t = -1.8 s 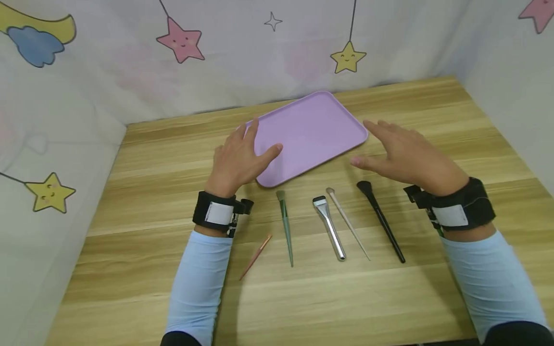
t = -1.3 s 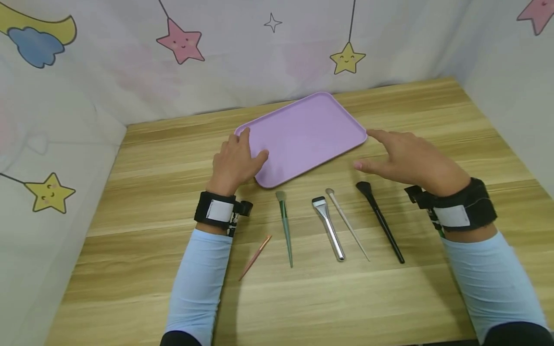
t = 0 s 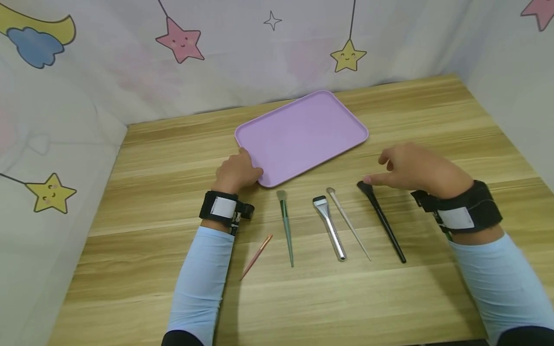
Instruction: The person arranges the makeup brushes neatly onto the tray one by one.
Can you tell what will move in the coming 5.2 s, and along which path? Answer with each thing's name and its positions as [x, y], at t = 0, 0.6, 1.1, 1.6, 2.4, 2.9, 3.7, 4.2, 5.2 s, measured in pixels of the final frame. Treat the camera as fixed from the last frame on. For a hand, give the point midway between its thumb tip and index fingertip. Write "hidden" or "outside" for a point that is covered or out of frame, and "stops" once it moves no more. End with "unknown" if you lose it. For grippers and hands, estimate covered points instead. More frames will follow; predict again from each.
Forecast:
black makeup brush: [383, 220] [383, 220] [383, 220] [383, 220] [383, 220] [383, 214] [375, 191] [363, 172] [367, 155]
right hand: [365, 172] [365, 181] [365, 183] [366, 192] [374, 208] [372, 209] [358, 187] [354, 168] [356, 152]

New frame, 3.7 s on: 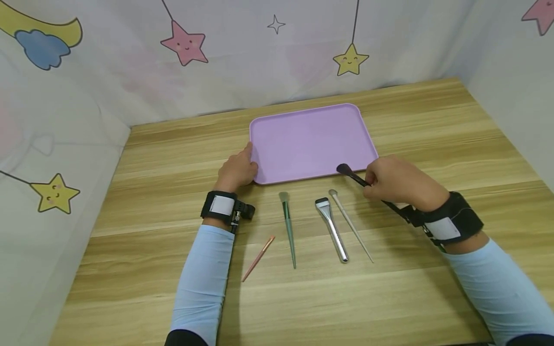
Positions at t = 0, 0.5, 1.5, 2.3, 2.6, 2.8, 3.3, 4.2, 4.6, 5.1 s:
black makeup brush: [377, 193] [366, 174] [369, 158] [365, 151] [365, 150] [364, 149] [363, 148] [358, 139] stops
right hand: [361, 189] [357, 170] [359, 154] [356, 147] [355, 146] [355, 146] [354, 144] [349, 137] stops

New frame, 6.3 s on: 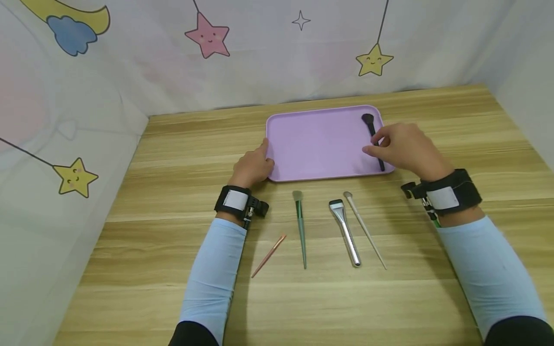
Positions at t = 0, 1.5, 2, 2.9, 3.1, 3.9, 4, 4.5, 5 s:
thin white makeup brush: [364, 230] [364, 230] [364, 230] [370, 221] [368, 211] [362, 175] [362, 172] [361, 166] [364, 163]
right hand: [361, 150] [353, 184] [354, 199] [361, 214] [360, 205] [349, 170] [350, 166] [352, 160] [356, 156]

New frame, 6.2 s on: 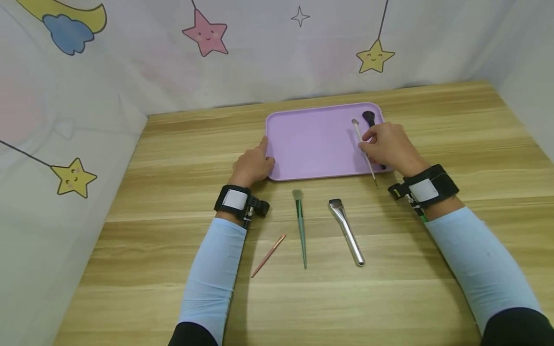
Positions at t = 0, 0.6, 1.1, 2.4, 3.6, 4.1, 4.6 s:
right hand: [355, 145] [352, 145] [350, 143] [346, 150] [336, 164] [334, 173] [335, 181]

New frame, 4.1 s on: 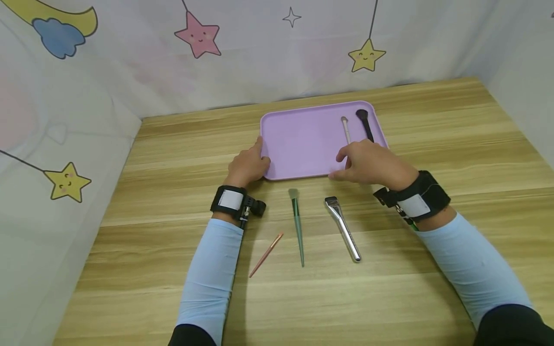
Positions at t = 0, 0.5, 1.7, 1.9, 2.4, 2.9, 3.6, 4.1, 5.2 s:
silver flat makeup brush: [344, 229] [344, 229] [344, 229] [344, 229] [344, 229] [344, 229] [346, 220] [338, 203] [325, 174]
right hand: [329, 171] [329, 179] [334, 199] [335, 201] [336, 208] [335, 216] [337, 212] [329, 202] [317, 174]

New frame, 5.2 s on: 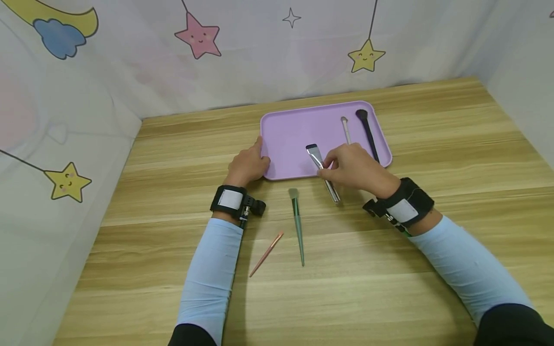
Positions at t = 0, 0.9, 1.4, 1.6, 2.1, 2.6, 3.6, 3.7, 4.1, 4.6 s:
silver flat makeup brush: [325, 174] [328, 162] [331, 162] [331, 160] [330, 155] [328, 157] [327, 153] stops
right hand: [317, 174] [321, 161] [323, 161] [322, 159] [322, 154] [321, 151] [330, 167] [329, 167] [326, 164] [320, 168]

